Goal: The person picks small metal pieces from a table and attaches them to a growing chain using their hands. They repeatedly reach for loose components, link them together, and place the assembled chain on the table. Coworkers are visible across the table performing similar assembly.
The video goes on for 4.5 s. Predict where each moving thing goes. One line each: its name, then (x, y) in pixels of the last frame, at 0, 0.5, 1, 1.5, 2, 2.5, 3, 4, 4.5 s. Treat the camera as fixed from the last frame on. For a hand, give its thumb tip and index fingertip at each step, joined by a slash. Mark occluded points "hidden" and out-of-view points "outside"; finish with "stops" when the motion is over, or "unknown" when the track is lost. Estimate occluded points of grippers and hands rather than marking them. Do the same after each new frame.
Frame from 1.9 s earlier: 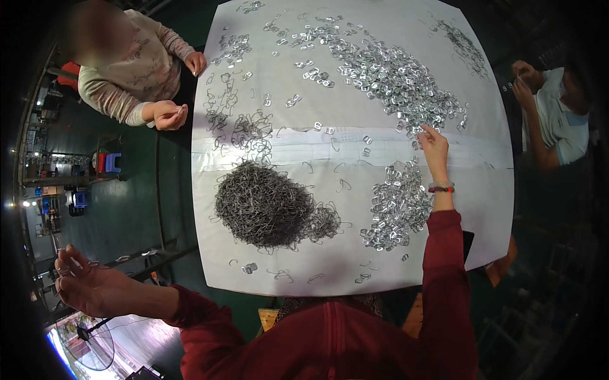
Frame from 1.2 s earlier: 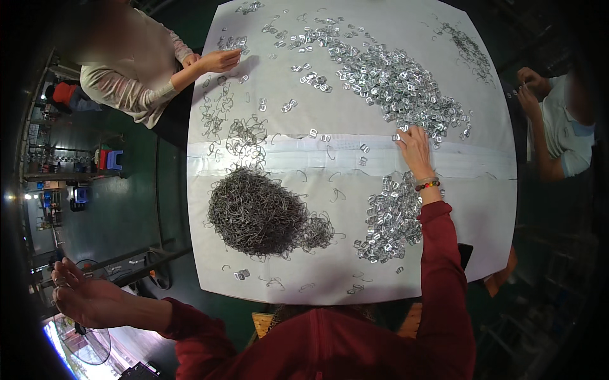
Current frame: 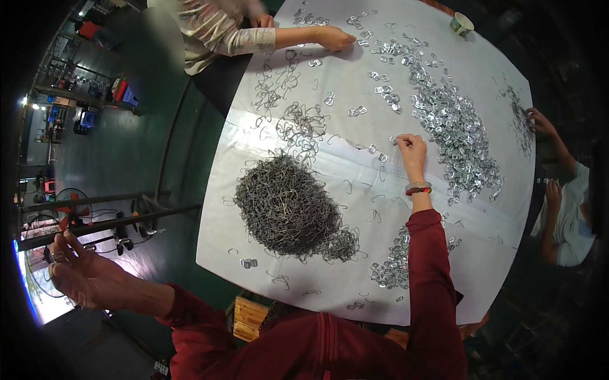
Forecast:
chain of metal buckles and hooks: (88, 248) (78, 245) (110, 239) (101, 225) (105, 224) (127, 294) (115, 298) (235, 371) outside
silver metal buckle: hidden hidden hidden hidden hidden hidden (433, 173) (421, 277) (399, 334)
handful of silver buckles: hidden hidden (459, 179) (462, 174) (425, 234) (414, 252) stops
left hand: (59, 272)/(55, 260) (52, 278)/(47, 264) (40, 274)/(38, 258) (38, 276)/(37, 257) unknown
right hand: (398, 139)/(400, 137) (411, 132)/(405, 131) (385, 170)/(383, 156) (446, 172)/(459, 155) (406, 240)/(411, 222) (410, 270)/(404, 257) (439, 183)/(435, 172) (425, 279)/(428, 272) (398, 339)/(406, 335)

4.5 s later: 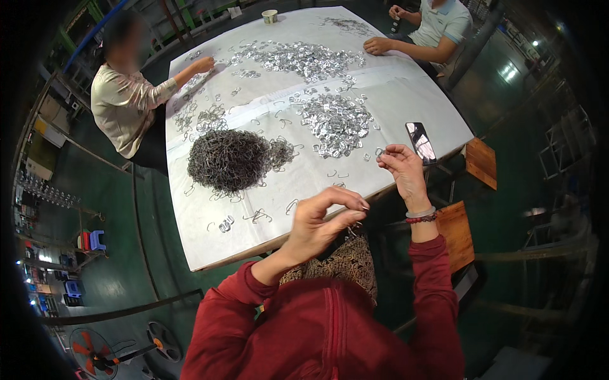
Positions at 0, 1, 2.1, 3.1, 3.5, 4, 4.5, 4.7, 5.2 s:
chain of metal buckles and hooks: (357, 222) (374, 215) (361, 230) (347, 233) (342, 230) (354, 222) (354, 211) (353, 215) (356, 205)
silver metal buckle: (380, 153) (381, 213) (368, 232) (351, 233) (347, 231) hidden hidden hidden hidden
silver metal buckle: (366, 158) (366, 158) (366, 158) (366, 158) (366, 158) (366, 158) (368, 159) (367, 162) (359, 195)
bent wire hook: hidden hidden hidden (290, 145) (337, 212) (354, 220) (355, 215) (354, 217) (357, 205)
left hand: (357, 215)/(356, 206) (373, 225)/(372, 219) (283, 126)/(281, 125) (290, 149)/(287, 147) (336, 209)/(334, 206) (353, 224)/(353, 219) (349, 224)/(350, 218) (349, 220)/(350, 217) (352, 211)/(352, 206)
right hand: (384, 156)/(387, 149) (383, 218)/(386, 215) (372, 236)/(375, 232) (353, 236)/(354, 233) (352, 233)/(353, 230) (355, 228)/(357, 225) (368, 161)/(368, 153) (369, 162)/(368, 157) (366, 195)/(364, 188)

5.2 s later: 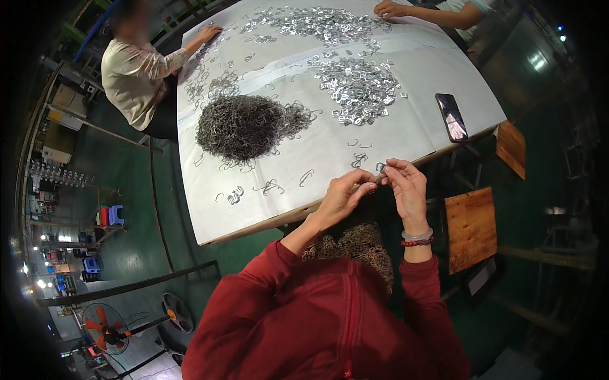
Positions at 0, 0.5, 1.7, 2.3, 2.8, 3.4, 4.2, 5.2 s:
chain of metal buckles and hooks: (377, 180) (376, 186) (369, 200) (372, 192) (367, 194) (368, 202) (367, 185) (360, 201)
silver metal buckle: (381, 168) (378, 181) (372, 198) hidden hidden hidden hidden hidden
silver metal buckle: hidden hidden hidden hidden hidden (359, 125) (373, 171) (365, 199)
bent wire hook: hidden hidden (349, 169) (372, 190) (369, 192) (369, 201) (368, 184) hidden
left hand: (372, 186)/(373, 181) (371, 196)/(371, 190) (352, 168)/(350, 168) (366, 198)/(365, 194) (363, 202)/(363, 196) (362, 209)/(360, 205) (363, 196)/(362, 189) (297, 144)/(297, 140)
right hand: (389, 169)/(387, 161) (383, 186)/(387, 180) (379, 203)/(379, 199) (377, 201)/(378, 197) (369, 128)/(361, 123) (359, 127)/(357, 117) (379, 173)/(379, 167) (371, 202)/(371, 199)

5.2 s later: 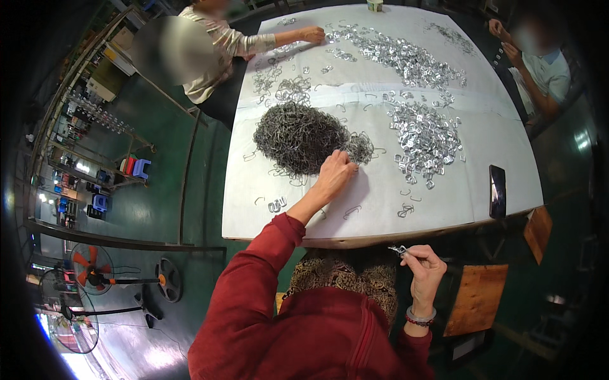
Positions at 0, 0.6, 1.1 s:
bent wire hook: (352, 161) (391, 226) (405, 252)
left hand: (354, 173)/(355, 170) (387, 226)/(391, 221) (401, 253)/(402, 246)

